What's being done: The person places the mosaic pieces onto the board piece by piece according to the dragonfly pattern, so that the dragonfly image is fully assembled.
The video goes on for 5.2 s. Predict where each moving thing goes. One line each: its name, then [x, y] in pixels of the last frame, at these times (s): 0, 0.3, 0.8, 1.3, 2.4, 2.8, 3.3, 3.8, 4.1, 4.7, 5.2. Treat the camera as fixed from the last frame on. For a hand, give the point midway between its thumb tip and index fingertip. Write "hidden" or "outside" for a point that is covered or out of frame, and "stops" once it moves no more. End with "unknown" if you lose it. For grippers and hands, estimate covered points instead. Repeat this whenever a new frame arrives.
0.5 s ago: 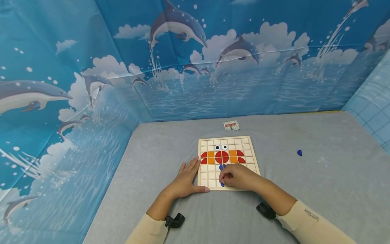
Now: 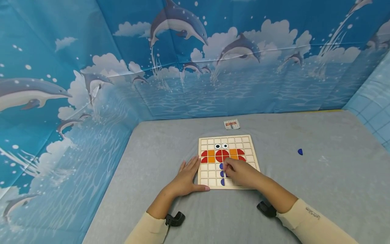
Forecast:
right hand: [231, 171] [232, 171] [233, 167] [238, 151] [285, 134] [296, 135] [305, 144] [305, 149] [305, 152] [306, 152] [301, 143]

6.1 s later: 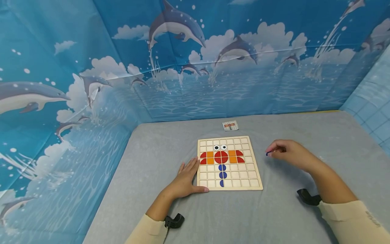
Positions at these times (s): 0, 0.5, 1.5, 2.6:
blue semicircle mosaic piece: [268, 153] [254, 160] [227, 182] hidden
right hand: [274, 153] [260, 159] [234, 179] unknown

